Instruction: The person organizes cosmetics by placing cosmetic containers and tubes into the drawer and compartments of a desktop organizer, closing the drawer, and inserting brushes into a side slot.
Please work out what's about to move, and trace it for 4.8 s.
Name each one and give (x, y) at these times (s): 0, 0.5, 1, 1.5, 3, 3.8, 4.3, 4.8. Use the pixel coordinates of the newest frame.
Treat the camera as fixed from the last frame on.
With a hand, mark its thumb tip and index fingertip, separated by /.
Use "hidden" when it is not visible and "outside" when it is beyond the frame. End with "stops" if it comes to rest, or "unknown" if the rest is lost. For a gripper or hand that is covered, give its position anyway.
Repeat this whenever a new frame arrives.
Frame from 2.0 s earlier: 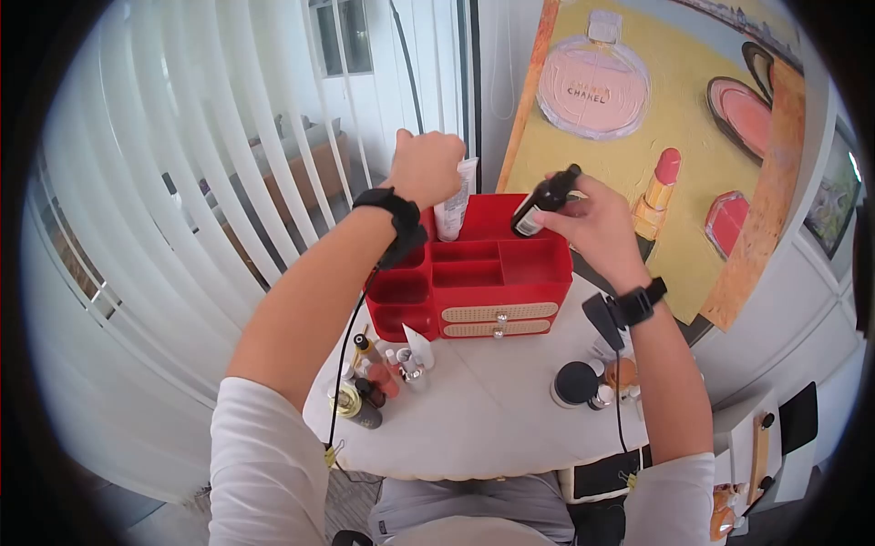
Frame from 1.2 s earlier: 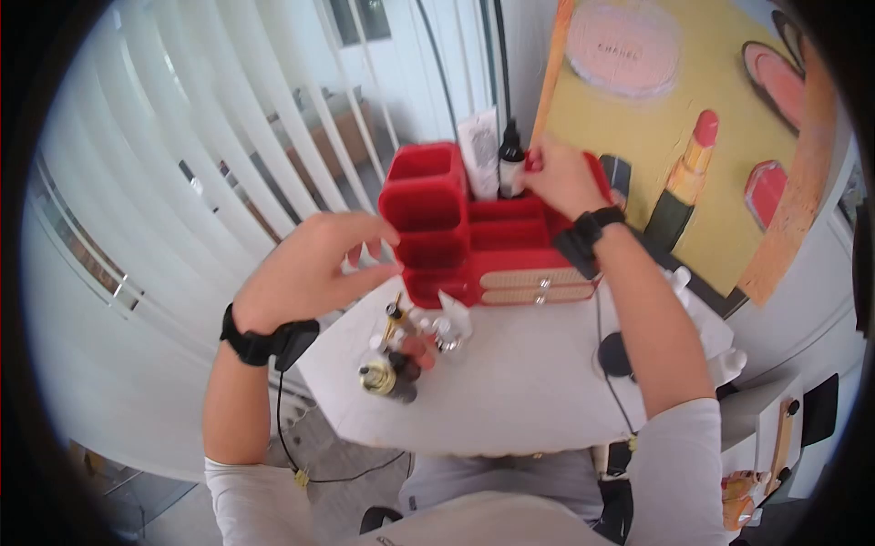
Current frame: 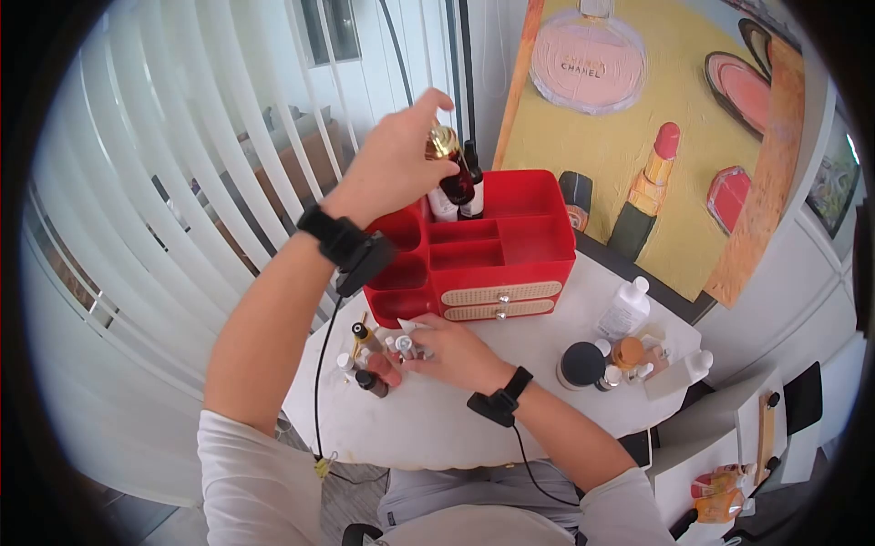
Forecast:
dark bottle with gold cap: (450, 165) (467, 180) hidden hidden (462, 180) stops
red bottle with silver cap: (407, 348) (408, 350) (410, 355) (439, 360) (507, 185) stops
small white tube: (409, 328) (410, 330) (424, 334) (440, 339) (515, 167) stops
slim bottle with white cap: (346, 364) (346, 364) (346, 364) (346, 364) (346, 364) (344, 360) (359, 333) hidden
small bottle with black cap: (370, 382) (370, 382) (370, 382) (370, 382) (370, 382) (366, 386) (393, 369) (465, 207)
coral bottle: (384, 369) (384, 369) (384, 369) (384, 369) (384, 369) (426, 354) (460, 342) (499, 204)
left hand: (447, 163)/(447, 111) (464, 187)/(468, 142) (503, 188)/(508, 166) (507, 195)/(508, 185) (329, 388)/(322, 360) (373, 402)/(367, 372) (407, 388)/(401, 357) (473, 229)/(453, 209)
right hand: (409, 365)/(405, 345) (410, 365)/(408, 347) (414, 370)/(413, 353) (436, 377)/(439, 362) (520, 196)/(523, 171) (374, 398)/(367, 365) (448, 361)/(444, 332) (490, 209)/(497, 185)

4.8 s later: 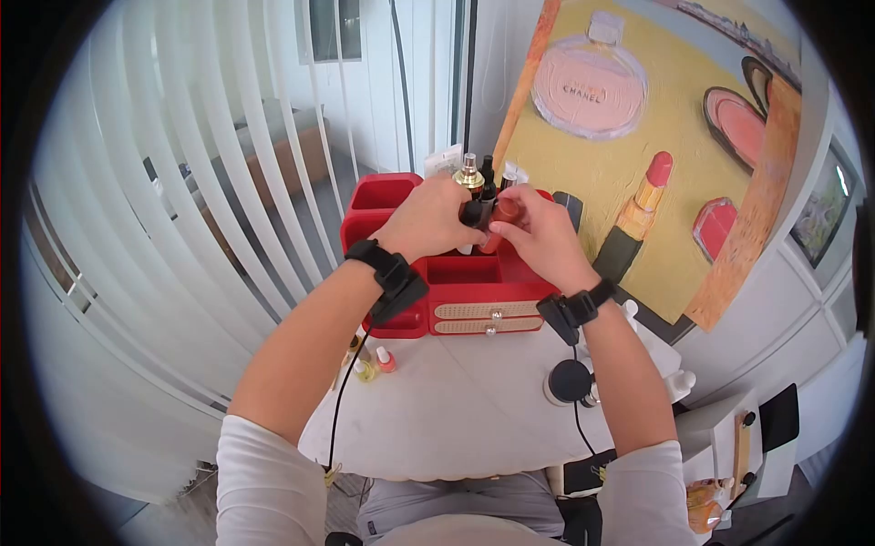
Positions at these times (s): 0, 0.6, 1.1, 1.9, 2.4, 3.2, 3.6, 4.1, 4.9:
coral bottle: (503, 221) (490, 225) stops
dropper bottle with black and gold cap: (357, 345) (357, 345) (357, 345) (378, 332) (435, 230) (439, 258) stops
yellow nail polish with white cap: (365, 366) (365, 366) (365, 366) (410, 366) (468, 262) stops
pink nail polish with white cap: (386, 360) (386, 360) (386, 360) (443, 364) (493, 261) (485, 266) stops
left hand: (477, 244)/(458, 222) (483, 248)/(460, 233) (349, 367)/(354, 342) (410, 375)/(413, 357) (472, 266)/(461, 248) (439, 320)/(436, 313) (470, 349)/(467, 350) (457, 341)/(458, 346) (571, 399)/(586, 356)
right hand: (496, 225)/(504, 202) (485, 238)/(483, 215) (411, 356)/(403, 333) (434, 380)/(437, 362) (488, 261)/(493, 250) (538, 319)/(547, 296) (627, 300)/(634, 276) (619, 313)/(628, 279) (592, 407)/(596, 381)

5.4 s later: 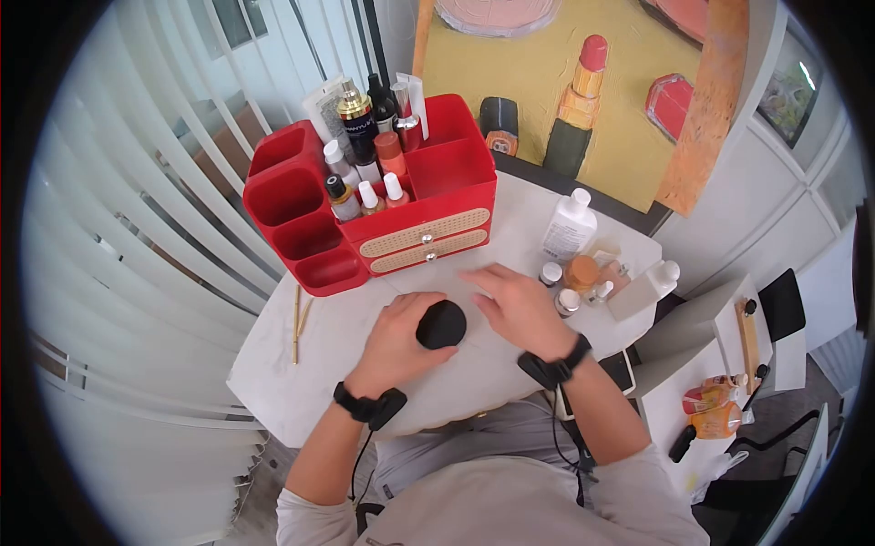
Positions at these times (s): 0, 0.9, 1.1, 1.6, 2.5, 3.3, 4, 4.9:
round jar with black lid: (440, 325) (390, 286) (393, 277) (400, 260) hidden hidden hidden hidden
lower red drawer with woven front: (429, 250) (449, 309) (448, 306) (437, 270) hidden hidden hidden (429, 252)
upper red drawer with woven front: (425, 233) (425, 233) (425, 233) (425, 233) (433, 263) (438, 299) (431, 245) (425, 233)
frosted white rectangular bottle: (644, 289) (644, 289) (644, 289) (644, 289) (652, 287) (403, 268) (413, 230) hidden
left hand: (453, 351)/(445, 302) (405, 298)/(382, 270) (412, 291)/(386, 266) (417, 293)/(406, 276) (433, 303)/(436, 262) (450, 326)/(450, 294) (434, 271)/(434, 245) (426, 293)/(432, 288)
right hand: (476, 305)/(466, 281) (454, 332)/(443, 316) (457, 334)/(442, 315) (449, 303)/(438, 283) (625, 302)/(658, 283) (439, 280)/(413, 242) (591, 207)/(589, 192) (582, 280)/(586, 267)

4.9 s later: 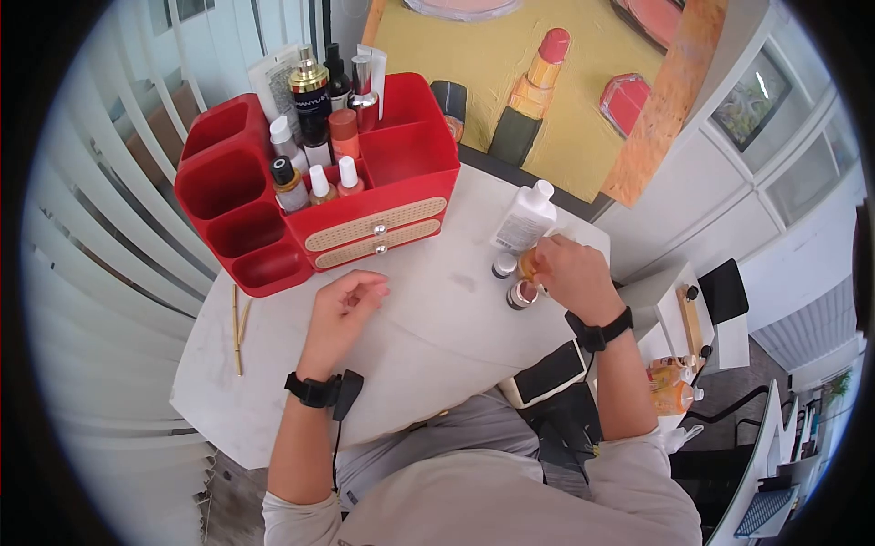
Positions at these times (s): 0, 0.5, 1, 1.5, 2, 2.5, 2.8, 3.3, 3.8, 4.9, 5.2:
amber jar with orange lid: (532, 263) (509, 232) (415, 139) stops
clear bottle with pale yellow tint: (559, 247) (559, 247) (559, 247) (559, 247) (559, 247) (586, 238) (506, 273) (389, 312) (424, 79) (400, 85) (400, 85)
small pink perfume bottle: (568, 265) (568, 265) (568, 265) (568, 265) (574, 258) (591, 261) (529, 294) hidden hidden (437, 77) (419, 105)
left hand: (380, 290)/(385, 284) (381, 290)/(387, 284) (364, 280)/(370, 278) (364, 279)/(368, 278) (376, 289)/(379, 284) (410, 305)/(412, 298) (452, 323)/(452, 275) (391, 333)/(384, 303) (429, 71)/(421, 41) (372, 223)/(373, 212) (360, 314)/(363, 309)
right hand: (541, 271)/(545, 258) (531, 250)/(540, 215) (423, 153)/(423, 126) (548, 175)/(550, 146) (555, 256)/(572, 232) (584, 250)/(597, 242) (514, 293)/(517, 270) (412, 333)/(406, 306) (451, 340)/(443, 312) (454, 62)/(460, 54) (420, 96)/(431, 90)

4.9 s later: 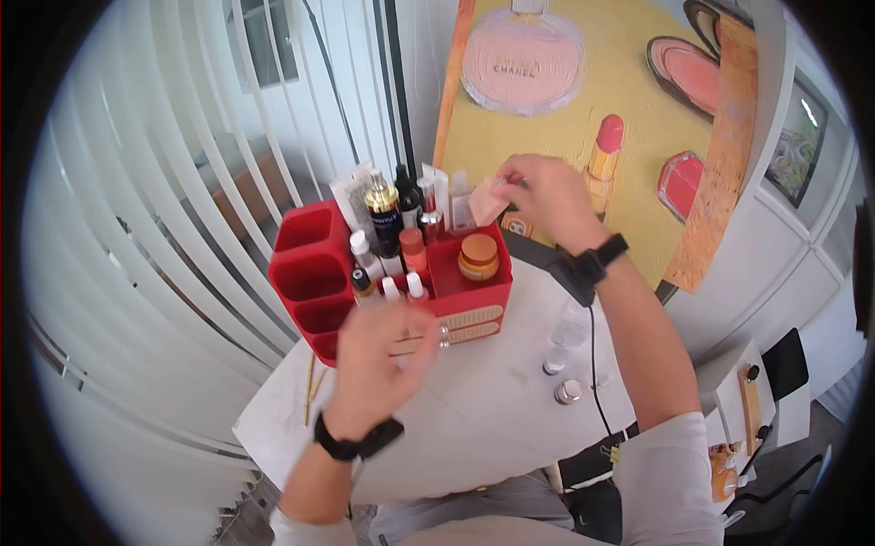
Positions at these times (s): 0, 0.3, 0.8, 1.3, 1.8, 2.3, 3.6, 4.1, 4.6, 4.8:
small pink perfume bottle: (488, 201) (479, 217) stops
small jar with shiny silver lid: (567, 392) (567, 392) (567, 392) (510, 307) (446, 223) (454, 232) stops
small dark jar with pale lid: (554, 363) (554, 363) (554, 363) (554, 363) (554, 363) (554, 363) (476, 328) hidden hidden hidden
small clear bottle with white cap: hidden hidden hidden hidden hidden hidden (544, 295) (493, 270) stops
left hand: (426, 334)/(427, 326) (417, 397)/(420, 393) (413, 393)/(414, 390) (411, 395)/(411, 391) (410, 398)/(411, 392) (405, 394)/(407, 391) (481, 331)/(473, 315) (459, 256)/(467, 239) (446, 254)/(460, 238) (450, 261)/(467, 243)
right hand: (503, 185)/(509, 175) (481, 209)/(491, 202) (561, 370)/(576, 352) (508, 326)/(513, 294) (456, 228)/(460, 209) (482, 249)/(494, 241) (553, 296)/(556, 280) (502, 270)/(493, 260) (568, 290)/(584, 249) (561, 326)/(579, 294)

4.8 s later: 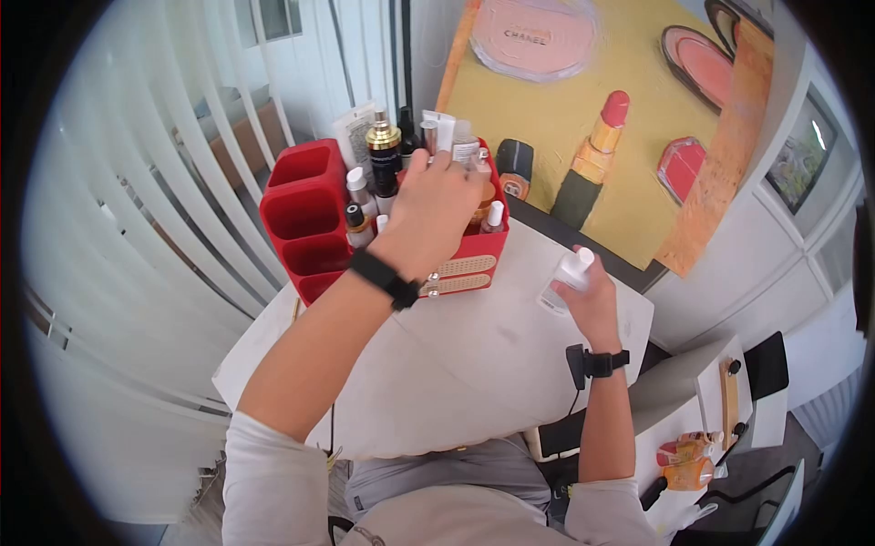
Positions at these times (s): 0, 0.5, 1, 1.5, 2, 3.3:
large white bottle with printed label: (567, 280) (521, 279) (457, 188) stops
thin gold makeup brush: (301, 330) (301, 330) (301, 330) (301, 330) (305, 328) (336, 262)
left hand: (448, 204)/(467, 187) (415, 351)/(407, 345) (385, 340)/(382, 339) (379, 341)/(373, 338) (302, 345)/(292, 338) (300, 372)/(286, 376)
right hand: (553, 285)/(573, 255) (528, 292)/(534, 239) (448, 191)/(458, 149) (540, 212)/(546, 196) (508, 288)/(506, 279) (500, 295)/(500, 285)

